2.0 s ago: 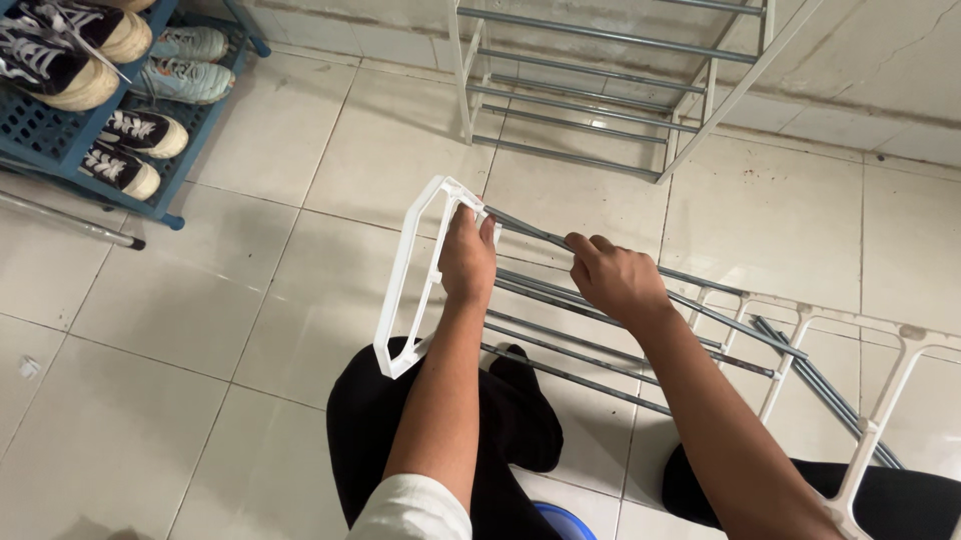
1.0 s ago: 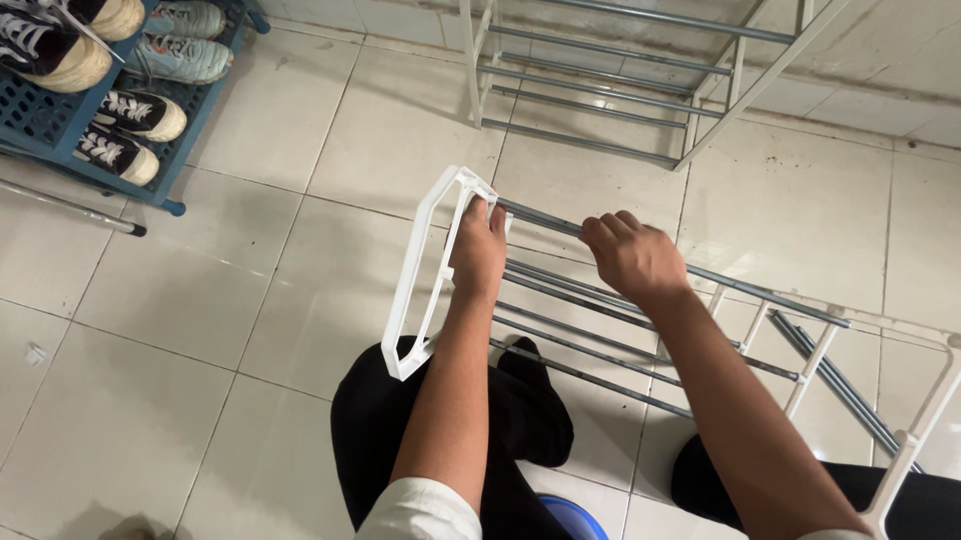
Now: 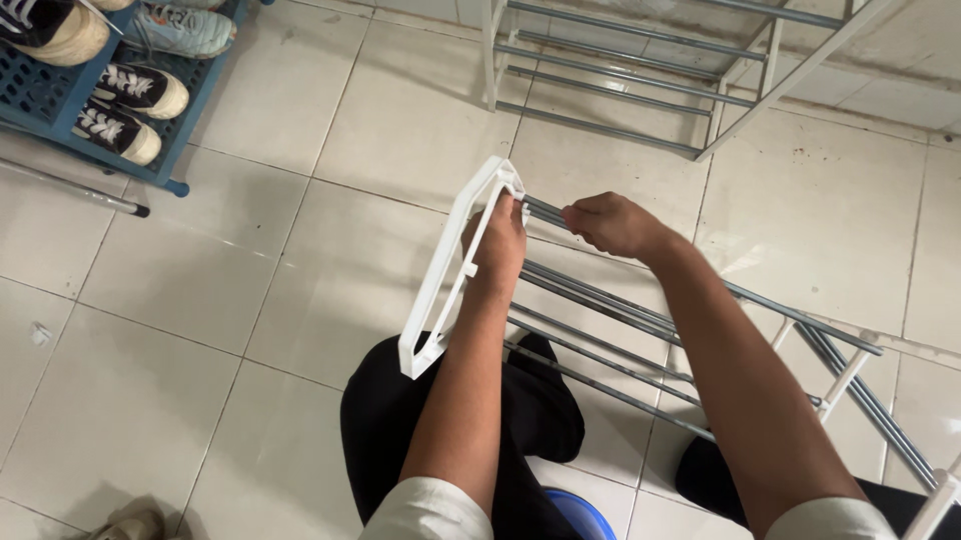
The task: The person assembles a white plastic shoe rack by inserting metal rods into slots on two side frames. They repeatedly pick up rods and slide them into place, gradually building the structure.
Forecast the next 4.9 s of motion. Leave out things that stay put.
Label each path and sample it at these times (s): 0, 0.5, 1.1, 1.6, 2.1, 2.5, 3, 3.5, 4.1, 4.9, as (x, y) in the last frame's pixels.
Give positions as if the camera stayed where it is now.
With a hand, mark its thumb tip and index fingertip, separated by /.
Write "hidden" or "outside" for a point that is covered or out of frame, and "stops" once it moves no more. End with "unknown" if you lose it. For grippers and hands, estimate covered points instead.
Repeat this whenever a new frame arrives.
white plastic shoe rack with metal rods: (661, 337) (653, 338) (640, 341) (633, 330) (636, 322) (636, 321) (634, 318) (645, 309) (659, 316) (634, 325)
gray metal rod: (703, 278) (692, 277) (693, 273) (679, 280) (680, 283) (679, 270) (682, 265) (679, 271) (686, 248) (666, 263)
left hand: (518, 203)/(514, 190) (517, 200)/(515, 188) (523, 201)/(517, 181) (530, 205)/(517, 183) (530, 197)/(519, 174) (528, 194)/(518, 174) (527, 199)/(517, 169) (528, 188)/(520, 182) (533, 195)/(522, 178) (653, 313)/(643, 274)
right hand: (562, 212)/(573, 229) (552, 207)/(566, 218) (549, 202)/(562, 212) (541, 214)/(552, 212) (546, 197)/(555, 207) (551, 210)/(567, 210) (550, 196)/(567, 209) (547, 186)/(553, 206) (768, 281)/(775, 285) (844, 333)/(860, 319)

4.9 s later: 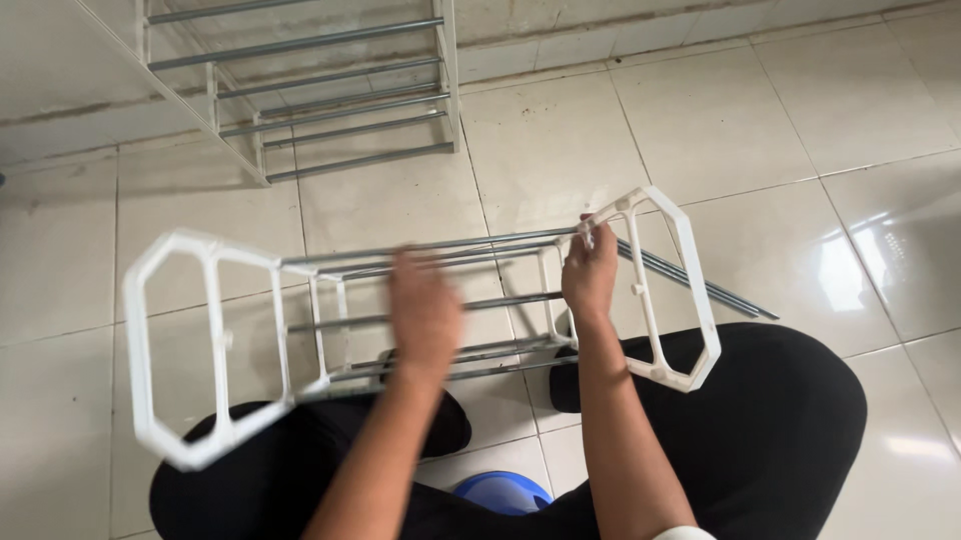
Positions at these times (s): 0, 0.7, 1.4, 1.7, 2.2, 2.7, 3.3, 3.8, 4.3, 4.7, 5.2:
white plastic shoe rack with metal rods: (443, 307) (440, 318) (438, 316) (435, 314) (441, 319) (451, 319) (454, 316) (455, 316) (451, 318) (433, 303) (429, 262)
gray metal rod: (435, 246) (431, 257) (430, 253) (431, 252) (424, 257) (440, 257) (438, 253) (440, 253) (437, 254) (426, 236) (417, 205)
left hand: (447, 290)/(425, 263) (576, 233)/(544, 239) (570, 230)/(548, 235) (512, 263)/(505, 244) (306, 275)/(260, 291) (344, 270)/(282, 279) (339, 271)/(280, 281) (339, 274)/(284, 281) (334, 272)/(271, 281) (326, 271)/(277, 292) (316, 236)/(237, 245)
right hand: (581, 236)/(587, 220) (583, 232)/(580, 224) (579, 226)/(577, 226) (555, 229)/(582, 232) (553, 226)/(570, 230) (564, 227)/(569, 233) (567, 219)/(572, 219) (571, 216)/(577, 223) (559, 222)/(602, 230) (539, 237)/(579, 209) (533, 192)/(554, 169)

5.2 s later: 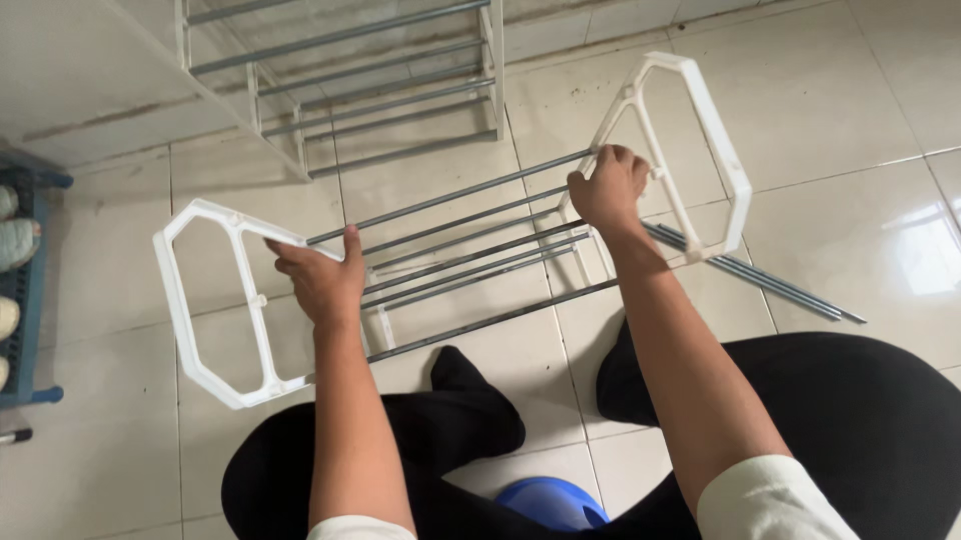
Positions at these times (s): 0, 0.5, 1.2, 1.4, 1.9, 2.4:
white plastic shoe rack with metal rods: (468, 258) (445, 202) stops
gray metal rod: (453, 197) (427, 141) stops
left hand: (351, 233)/(275, 245) (536, 319)/(505, 263) (616, 329)/(637, 307) (622, 324)/(634, 300) (617, 292)/(626, 270) (616, 295)/(623, 270)
right hand: (576, 174)/(600, 148) (499, 259)/(504, 240) (627, 280)/(639, 274) (635, 287)/(656, 268) (680, 284)/(689, 255) (669, 273)/(663, 267)

